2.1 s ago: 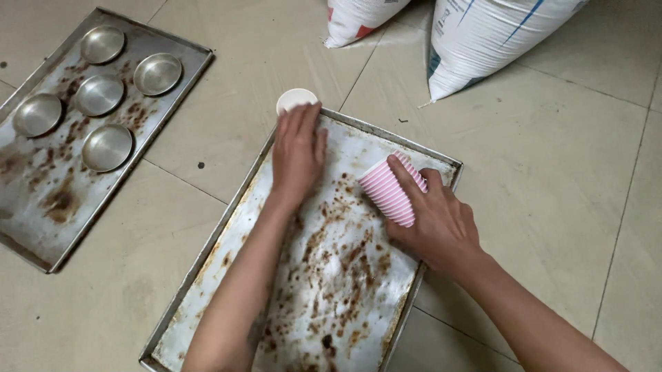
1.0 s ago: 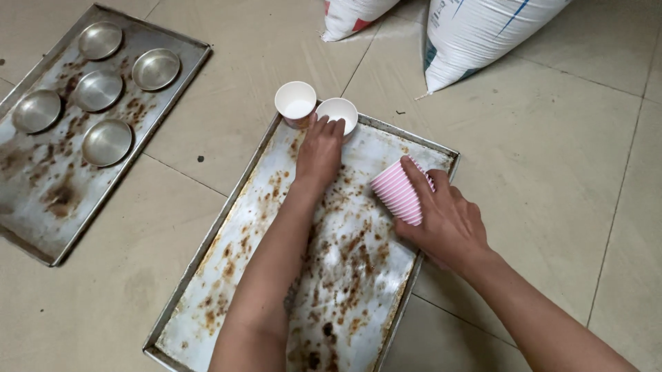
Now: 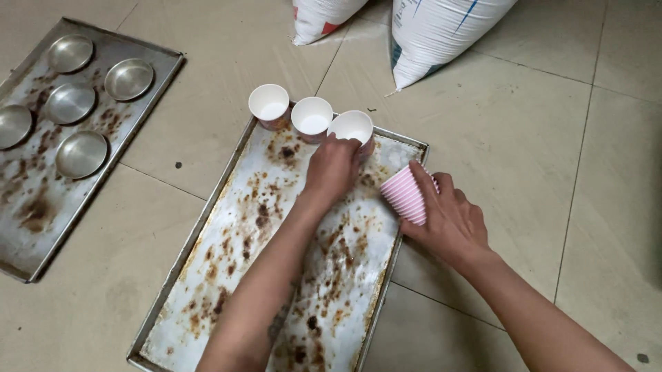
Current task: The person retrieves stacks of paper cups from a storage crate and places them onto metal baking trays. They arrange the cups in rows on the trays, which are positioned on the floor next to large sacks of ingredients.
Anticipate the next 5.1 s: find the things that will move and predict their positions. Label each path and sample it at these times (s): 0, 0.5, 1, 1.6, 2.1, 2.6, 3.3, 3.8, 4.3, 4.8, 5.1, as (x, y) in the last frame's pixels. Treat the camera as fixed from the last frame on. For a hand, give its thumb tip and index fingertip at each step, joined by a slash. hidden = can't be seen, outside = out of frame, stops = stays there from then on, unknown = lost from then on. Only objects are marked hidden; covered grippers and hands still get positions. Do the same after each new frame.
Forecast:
stack of pink paper cups: (410, 194) (422, 205) (466, 212) (511, 195) (343, 222) (367, 214) (344, 210) (374, 220) (369, 214) (409, 224) (404, 230)
pink paper cup: hidden hidden (400, 136) (412, 144) (403, 148) stops
pink paper cup: hidden hidden hidden hidden (314, 201) (254, 147) (248, 148) stops
pink paper cup: hidden hidden hidden hidden hidden hidden (330, 190) (296, 153) stops
pink paper cup: hidden hidden hidden hidden hidden hidden hidden hidden (354, 193) (341, 167) (339, 173)
left hand: (356, 157)/(360, 150) (386, 166)/(384, 142) (406, 167)/(406, 161) (439, 172)/(441, 143) (315, 215)/(325, 216) (269, 164)/(270, 165) (332, 206)/(337, 201) (301, 175)/(303, 173) (357, 210)/(362, 203) (345, 190)/(345, 185) (395, 217)/(395, 211)
right hand: (400, 223)/(415, 164) (410, 230)/(438, 174) (448, 221)/(500, 170) (476, 215)/(555, 163) (339, 249)/(347, 190) (352, 227)/(385, 161) (340, 241)/(348, 186) (356, 234)/(388, 180) (363, 243)/(377, 191) (393, 246)/(429, 194) (388, 253)/(414, 203)

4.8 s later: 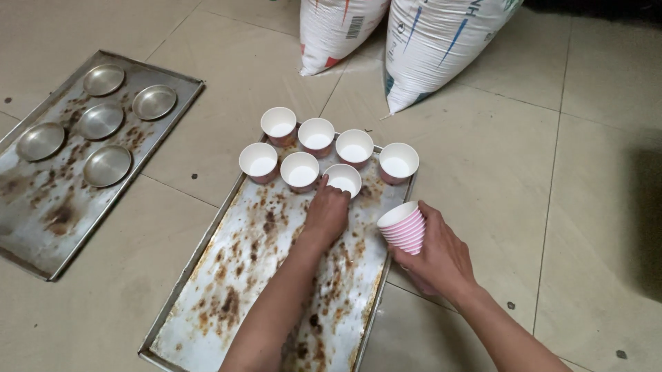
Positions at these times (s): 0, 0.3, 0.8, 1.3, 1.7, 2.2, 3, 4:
stack of pink paper cups: (404, 230) (400, 236) (435, 248) (409, 253) (314, 247) (323, 249) (322, 251) (352, 251)
pink paper cup: hidden (396, 219) (384, 194) (388, 202) stops
pink paper cup: hidden hidden hidden hidden (275, 222) (238, 200) stops
pink paper cup: hidden hidden hidden hidden hidden hidden (312, 237) (284, 207)
left hand: (346, 203)/(346, 200) (392, 224)/(391, 220) (390, 219)/(391, 216) (390, 220)/(389, 205) (284, 236)/(284, 229) (251, 214)/(251, 215) (315, 255)/(317, 244) (293, 222)/(293, 226)
right hand: (391, 250)/(422, 204) (386, 257)/(409, 212) (419, 262)/(451, 223) (392, 275)/(424, 228) (304, 271)/(322, 218) (304, 267)/(331, 211) (311, 280)/(327, 225) (335, 268)/(364, 218)

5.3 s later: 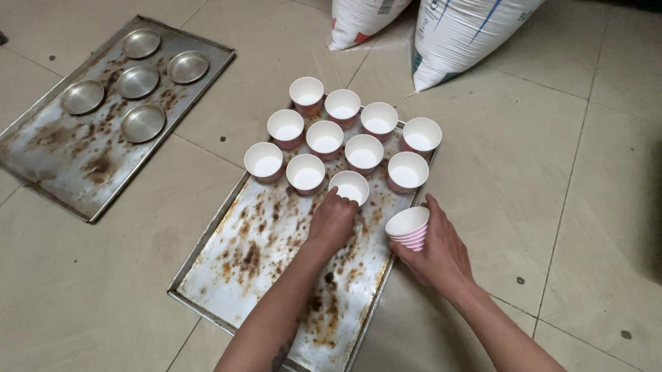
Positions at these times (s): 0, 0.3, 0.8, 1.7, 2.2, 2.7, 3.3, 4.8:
stack of pink paper cups: (410, 229) (411, 230) (403, 237) (439, 252) (330, 243) (334, 236) (332, 243) (391, 258)
pink paper cup: hidden hidden (398, 229) (393, 207) stops
pink paper cup: hidden hidden hidden hidden (307, 231) (243, 193) stops
pink paper cup: hidden hidden hidden hidden hidden hidden (324, 236) (283, 210)
left hand: (351, 210)/(352, 209) (351, 208)/(354, 206) (410, 249)/(414, 241) (397, 230)/(400, 220) (310, 245)/(313, 237) (255, 210)/(256, 211) (330, 250)/(331, 239) (339, 249)/(337, 250)
right hand: (392, 248)/(430, 196) (392, 248)/(431, 204) (397, 258)/(415, 212) (415, 265)/(460, 233) (315, 264)/(331, 210) (311, 258)/(338, 206) (318, 269)/(332, 217) (366, 277)/(406, 227)

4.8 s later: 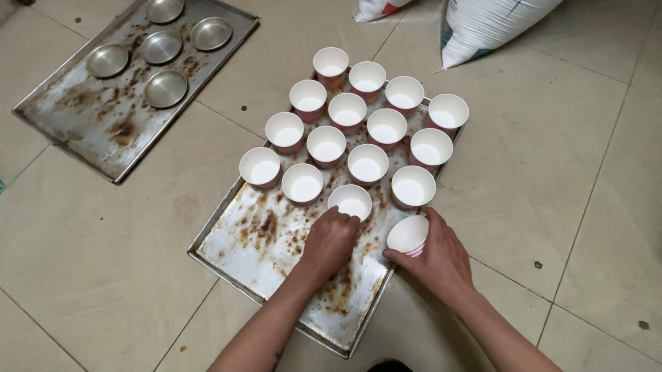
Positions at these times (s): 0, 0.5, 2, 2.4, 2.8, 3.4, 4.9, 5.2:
stack of pink paper cups: (409, 238) (412, 244) (455, 222) (642, 171) outside outside stops
pink paper cup: hidden hidden (416, 228) (457, 229) stops
left hand: (356, 227)/(354, 227) (358, 225)/(356, 218) (433, 235)/(436, 214) (617, 218)/outside outside outside outside outside
right hand: (384, 254)/(426, 208) (390, 265)/(429, 217) (435, 237)/(484, 199) (610, 191)/outside unknown

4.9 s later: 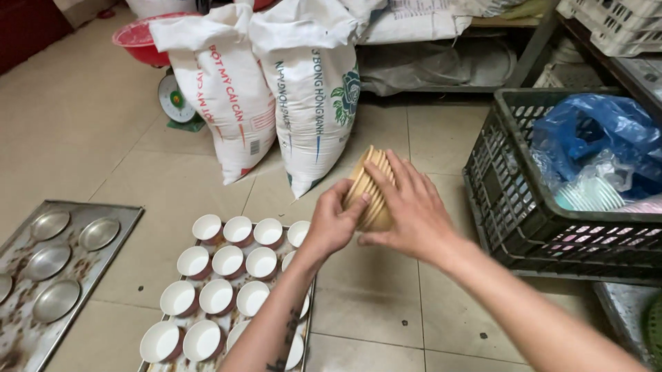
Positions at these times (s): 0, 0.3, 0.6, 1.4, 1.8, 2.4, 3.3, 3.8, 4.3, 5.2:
stack of brown paper bowls: (374, 189) (384, 206) (396, 206) (445, 207) (615, 123) (534, 171) hidden hidden hidden hidden
brown paper bowl: hidden hidden hidden (414, 185) (386, 177) (377, 197) (361, 220) (279, 288) outside outside
brown paper bowl: hidden hidden hidden hidden (394, 182) (383, 202) (368, 225) (291, 289) (241, 369) outside
brown paper bowl: hidden hidden hidden hidden (409, 189) (397, 209) (381, 231) (301, 294) outside outside
dark plastic crate: (569, 181) (569, 181) (569, 181) (569, 181) (569, 181) (569, 181) (648, 184) hidden hidden hidden
left hand: (369, 194)/(370, 188) (380, 209)/(383, 204) (387, 212)/(389, 206) (423, 199)/(416, 187) (392, 193)/(387, 184) (384, 207)/(378, 197) (368, 232)/(363, 224) (299, 295)/(299, 278) outside outside
right hand: (362, 241)/(368, 159) (372, 249)/(386, 175) (387, 252)/(403, 178) (435, 247)/(457, 179) (575, 143)/outside (446, 192)/(448, 172) (518, 189)/(533, 162) (302, 332)/(286, 263) outside/(232, 336) outside

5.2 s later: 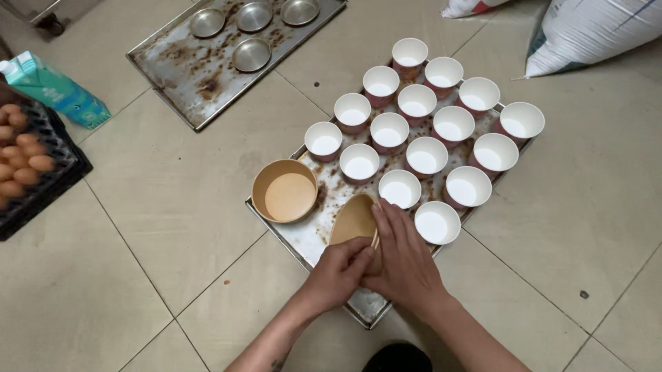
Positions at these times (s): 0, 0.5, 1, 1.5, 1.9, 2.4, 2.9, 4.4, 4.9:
brown paper bowl: (355, 225) (367, 234) (351, 239) (351, 240) (355, 238) (358, 248) (353, 245) (384, 257) (384, 257)
brown paper bowl: (372, 246) (382, 252) (380, 263) (383, 253) (374, 255) (381, 264) (378, 266) (449, 202) (529, 189)
left hand: (370, 248)/(376, 247) (377, 255)/(384, 257) (373, 266)/(368, 273) (368, 284)/(367, 281) (372, 260)/(379, 259) (373, 267)/(373, 270) (364, 263)/(362, 264) (450, 246)/(445, 245) (355, 154)/(336, 126)
right hand: (354, 274)/(376, 206) (362, 278)/(386, 213) (367, 287)/(385, 222) (374, 296)/(389, 230) (362, 285)/(379, 226) (366, 291)/(384, 239) (358, 300)/(391, 237) (483, 206)/(494, 186) (575, 204)/(565, 205)

